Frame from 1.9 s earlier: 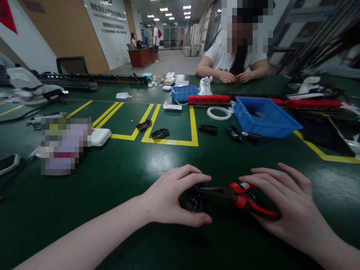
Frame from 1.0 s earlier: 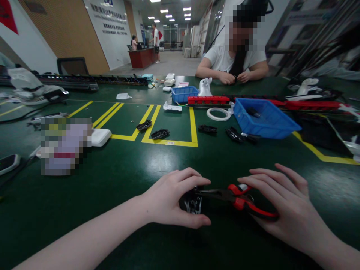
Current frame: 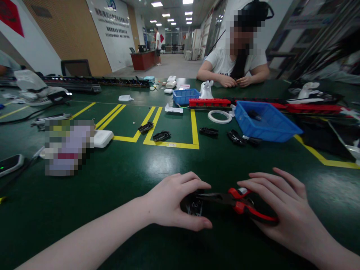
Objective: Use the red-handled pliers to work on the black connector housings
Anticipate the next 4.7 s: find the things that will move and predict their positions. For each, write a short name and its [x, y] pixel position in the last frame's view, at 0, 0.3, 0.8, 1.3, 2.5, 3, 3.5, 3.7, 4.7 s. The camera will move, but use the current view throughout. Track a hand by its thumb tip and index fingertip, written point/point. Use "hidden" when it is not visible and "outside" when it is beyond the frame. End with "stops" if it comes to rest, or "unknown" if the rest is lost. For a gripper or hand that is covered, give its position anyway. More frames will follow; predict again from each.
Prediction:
left hand: [210, 229]/[213, 188] [211, 229]/[213, 189] [210, 229]/[213, 188] [210, 230]/[216, 186] [209, 229]/[215, 187] [212, 233]/[211, 192] [212, 235]/[216, 189] [213, 236]/[217, 188] [209, 226]/[211, 191]

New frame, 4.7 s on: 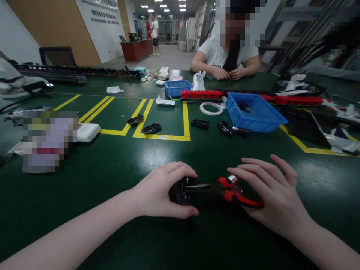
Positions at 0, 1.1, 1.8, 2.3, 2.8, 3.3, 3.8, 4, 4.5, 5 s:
red-handled needle-nose pliers: [227, 190] [224, 193] [222, 196] [224, 192] [223, 198] [229, 192] [225, 190] [225, 188] [229, 181] [232, 180]
black connector housing: [181, 192] [180, 200] [181, 204] [181, 201] [182, 207] [181, 202] [179, 198] [179, 191] [178, 179] [180, 171]
left hand: [196, 213]/[199, 179] [192, 215]/[198, 186] [192, 217]/[198, 189] [193, 215]/[201, 183] [192, 220]/[203, 186] [192, 215]/[202, 182] [186, 202]/[204, 182] [184, 191]/[202, 178] [184, 182]/[199, 171] [177, 176]/[192, 170]
right hand: [241, 186]/[229, 171] [241, 186]/[226, 174] [241, 185]/[226, 177] [240, 185]/[227, 173] [241, 188]/[227, 179] [245, 186]/[230, 175] [243, 185]/[228, 171] [238, 187]/[228, 170] [240, 182]/[234, 162] [243, 182]/[237, 160]

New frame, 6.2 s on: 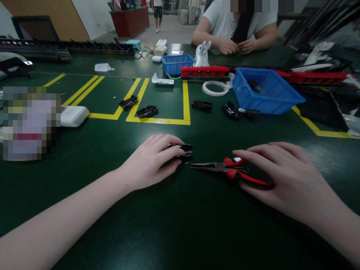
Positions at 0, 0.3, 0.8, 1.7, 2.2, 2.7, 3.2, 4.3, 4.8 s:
red-handled needle-nose pliers: [231, 169] [230, 166] [230, 167] [241, 162] [243, 164] [254, 178] [253, 175] [240, 178] [241, 178]
black connector housing: [182, 153] [182, 153] [182, 153] [182, 153] [182, 153] [182, 153] [182, 153] [192, 158] [188, 155]
small metal pin: [188, 163] [189, 162] [190, 160] [192, 159] [198, 165] [206, 173] [203, 167] [196, 170] [197, 166]
left hand: [177, 159]/[184, 153] [182, 167]/[188, 162] [185, 160]/[188, 159] [191, 161]/[190, 158] [192, 159]/[198, 161] [197, 165]/[204, 173] [183, 156]/[185, 141] [190, 171]/[193, 152] [187, 169]/[190, 150]
right hand: [243, 174]/[234, 153] [239, 173]/[235, 153] [237, 172]/[232, 154] [250, 168]/[246, 149] [249, 168]/[250, 148] [250, 180]/[254, 159] [241, 183]/[252, 160] [230, 181]/[236, 162] [233, 182]/[237, 162]

